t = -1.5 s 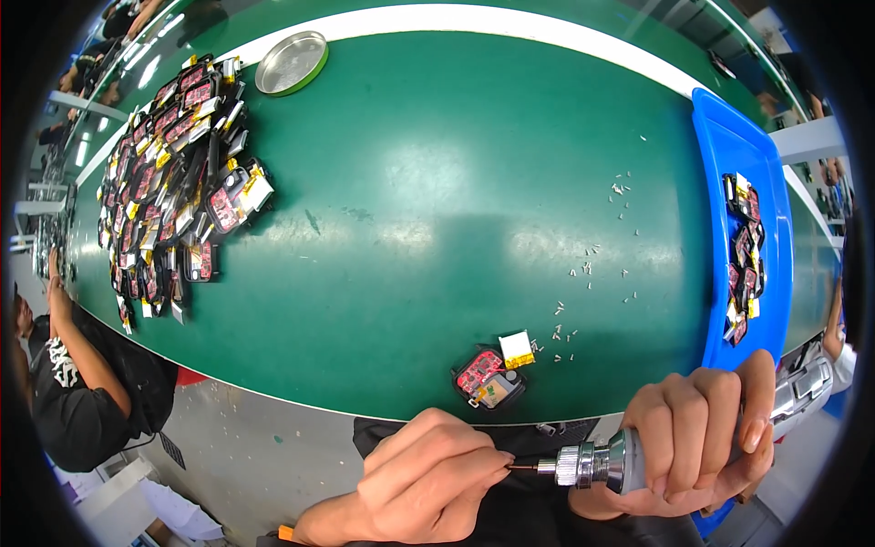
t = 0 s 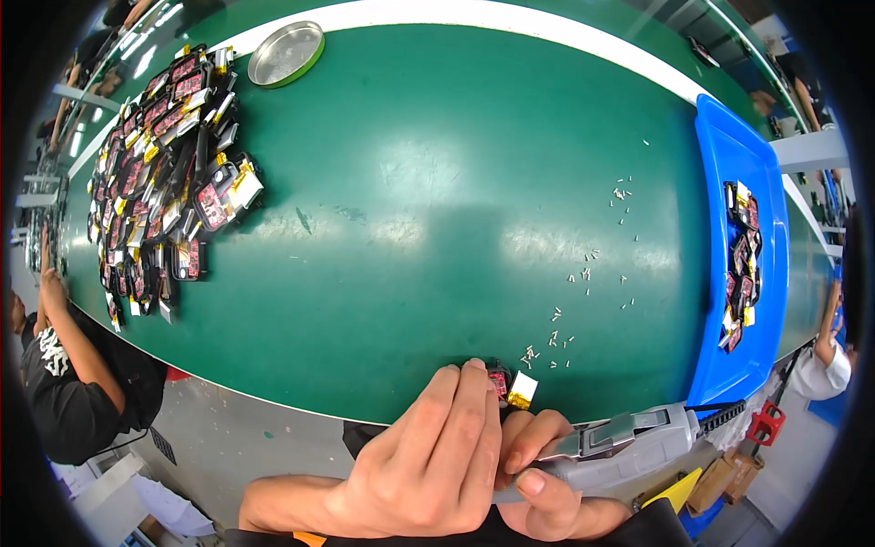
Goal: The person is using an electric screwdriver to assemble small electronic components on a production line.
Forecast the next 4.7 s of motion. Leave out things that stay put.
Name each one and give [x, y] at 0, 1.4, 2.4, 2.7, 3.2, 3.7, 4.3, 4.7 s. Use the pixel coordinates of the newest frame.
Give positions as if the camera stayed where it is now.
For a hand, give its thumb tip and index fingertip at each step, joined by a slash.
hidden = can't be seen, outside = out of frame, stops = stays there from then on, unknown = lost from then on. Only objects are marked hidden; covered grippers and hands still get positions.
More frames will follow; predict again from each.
gray electric screwdriver: [608, 451] [674, 435] [738, 399] [691, 376] [696, 364] [706, 360] [720, 393] [711, 462]
black and pink electronic module: [500, 384] [505, 399] [144, 215] hidden hidden hidden hidden hidden
left hand: [473, 415]/[471, 387] [469, 415]/[482, 389] [149, 256]/[122, 215] [157, 205]/[129, 156] [587, 196]/[612, 175] [535, 171]/[550, 153] [481, 387]/[482, 387] [487, 466]/[496, 462]
right hand: [525, 478]/[520, 456] [683, 488]/[668, 456] [743, 396]/[726, 387] [678, 380]/[662, 378] [677, 386]/[660, 388] [683, 396]/[664, 394] [724, 404]/[715, 391] [774, 455]/[760, 442]

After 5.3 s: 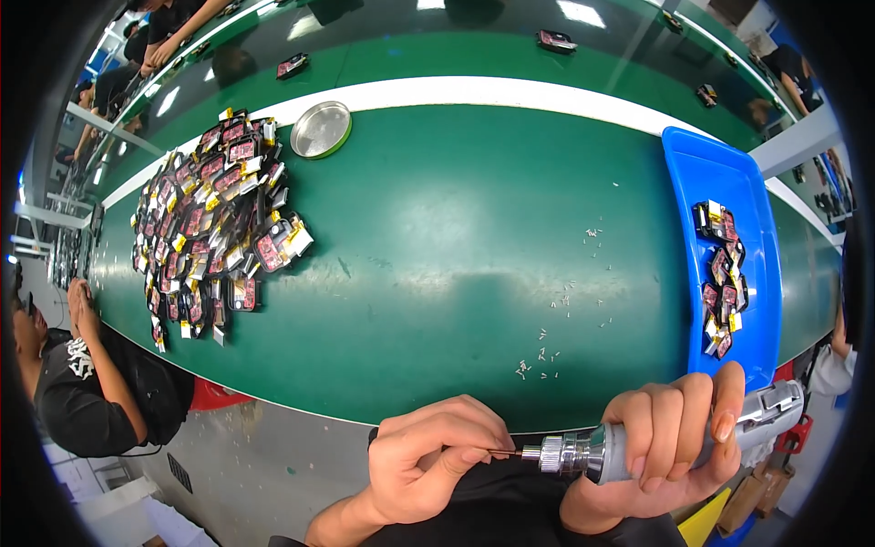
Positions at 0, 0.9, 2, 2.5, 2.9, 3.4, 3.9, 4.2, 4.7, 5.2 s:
gray electric screwdriver: [673, 440] [673, 378] [686, 371] [670, 373] [639, 401] [587, 440] [594, 446] [591, 442] [694, 426] [666, 385]
black and pink electronic module: [291, 64] [291, 64] [265, 92] [453, 264] [476, 356] [481, 360] [507, 398] [509, 400] [505, 409] [511, 408]
left hand: [493, 443]/[490, 448] [306, 222]/[307, 195] [269, 89]/[256, 80] [448, 286]/[468, 234] [457, 374]/[488, 335] [454, 391]/[479, 353] [473, 423]/[492, 392] [475, 426]/[495, 396] stops
right hand: [735, 433]/[725, 425] [699, 362]/[685, 361] [649, 366]/[643, 362] [647, 366]/[642, 367] [617, 399]/[608, 398] [538, 445]/[532, 445] [513, 456]/[510, 450] [515, 463]/[511, 450] [717, 444]/[688, 444] [682, 397]/[659, 395]

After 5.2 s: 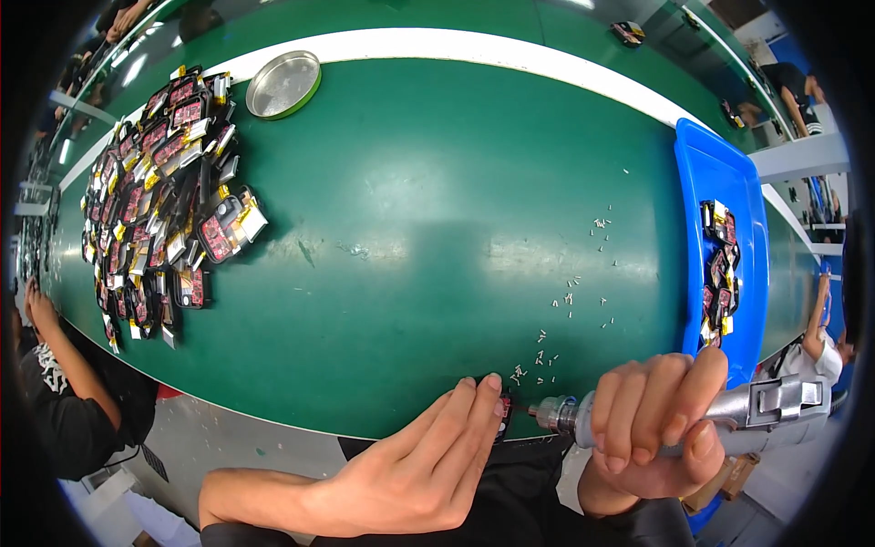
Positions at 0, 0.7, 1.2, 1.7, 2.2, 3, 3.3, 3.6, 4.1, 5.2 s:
gray electric screwdriver: [690, 414] [701, 446] [688, 385] [688, 381] [693, 383] [699, 433] [703, 432] [707, 433] [696, 389] [685, 380]
black and pink electronic module: outside outside outside outside outside outside outside outside outside [466, 120]
left hand: [462, 437]/[478, 406] [464, 438]/[482, 402] [142, 200]/[130, 155] [571, 228]/[593, 211] [447, 332]/[461, 327] [472, 458]/[492, 465] [480, 458]/[496, 459] [492, 457]/[500, 457] [518, 420]/[521, 417] [399, 155]/[435, 107]
right hand: [709, 431]/[680, 421] [618, 475]/[611, 455] [689, 382]/[675, 382] [671, 391]/[661, 390] [678, 393]/[665, 393] [756, 416]/[745, 413] [758, 413]/[740, 412] [758, 415]/[741, 414] [740, 379]/[730, 377] [676, 374]/[666, 371]

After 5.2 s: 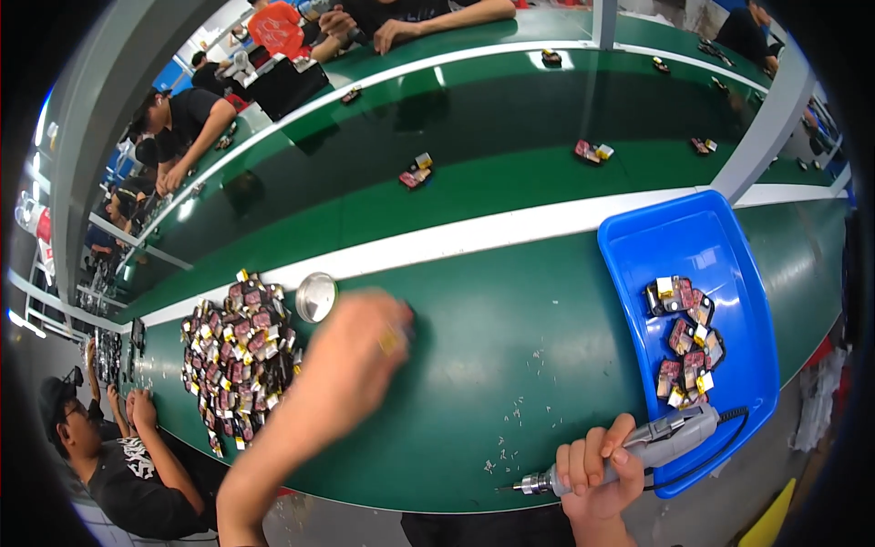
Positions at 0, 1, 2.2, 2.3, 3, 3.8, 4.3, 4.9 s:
gray electric screwdriver: [632, 453] [535, 515] [573, 533] [574, 528] [526, 497] [494, 515] [610, 505] [601, 462]
black and pink electronic module: [399, 331] hidden [473, 495] [472, 494] [477, 492] [477, 492] [333, 453] hidden
left hand: [384, 345]/[393, 313] [423, 482]/[432, 461] [448, 508]/[455, 490] [447, 508]/[455, 489] [451, 507]/[458, 489] [458, 505]/[457, 492] [347, 462]/[340, 449] [452, 456]/[466, 431]
right hand: [618, 450]/[611, 448] [506, 527]/[500, 523] outside/[550, 543] outside/[570, 540] [524, 516]/[534, 506] [451, 541]/[482, 528] [609, 511]/[612, 489] [605, 476]/[582, 412]

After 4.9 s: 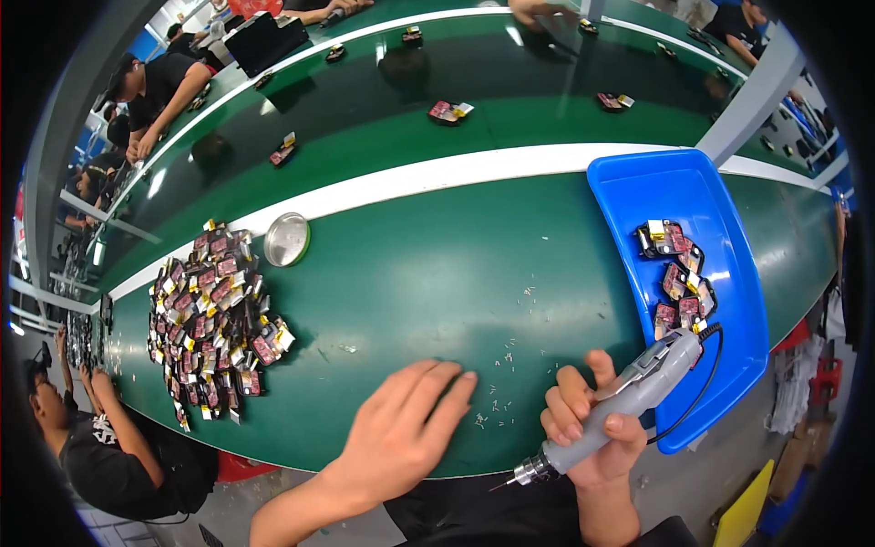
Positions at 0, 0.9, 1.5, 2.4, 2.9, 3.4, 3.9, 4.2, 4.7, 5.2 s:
gray electric screwdriver: [618, 408] [623, 410] [616, 431] [595, 439] [596, 453] [603, 445] [607, 451] [609, 430] [620, 405] [635, 396]
black and pink electronic module: [283, 149] [283, 149] [283, 149] [283, 149] [283, 149] [283, 149] [283, 149] [283, 149] [283, 149] [213, 193]
left hand: [449, 410]/[466, 378] [419, 379]/[420, 370] [445, 449]/[443, 444] [445, 477]/[456, 476] [452, 481]/[458, 486] [457, 485]/[461, 493] [472, 478]/[466, 480] [480, 472]/[479, 470] [192, 261]/[196, 282] [226, 197]/[207, 202]
right hand: [623, 422]/[593, 353] [622, 422]/[601, 405] [650, 426]/[642, 408] [640, 416]/[640, 400] [633, 449]/[635, 426] [635, 438]/[640, 418] [639, 450]/[641, 427] [641, 420]/[640, 402] [629, 387]/[620, 381] [608, 409]/[598, 403]

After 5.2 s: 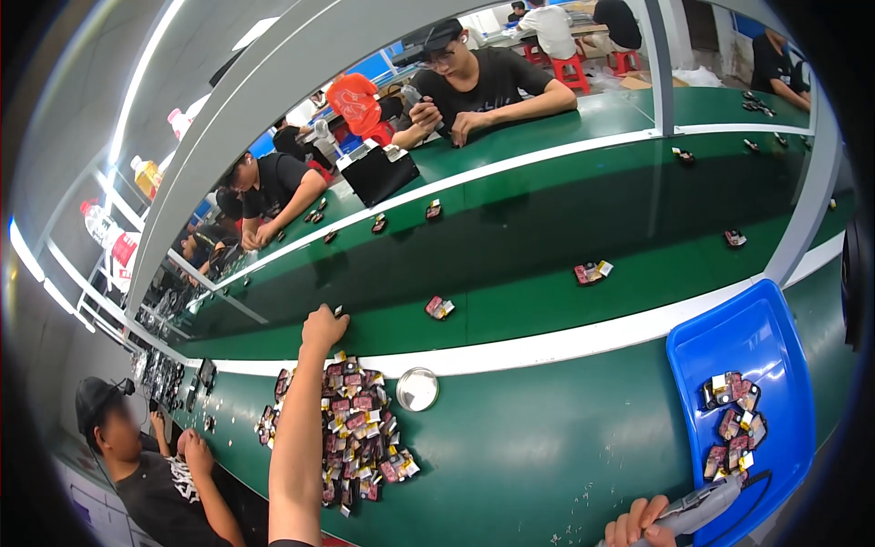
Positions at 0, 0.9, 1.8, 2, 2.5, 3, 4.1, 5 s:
gray electric screwdriver: [677, 517] [657, 534] outside outside outside outside outside [669, 528]
black and pink electronic module: [336, 313] [503, 532] outside outside outside outside outside hidden
left hand: [348, 318]/[328, 318] [482, 537]/[503, 519] outside outside outside outside outside [424, 484]/[426, 463]
right hand: [654, 527]/[649, 522] [654, 535]/[653, 530] outside outside outside outside outside [659, 533]/[649, 532]

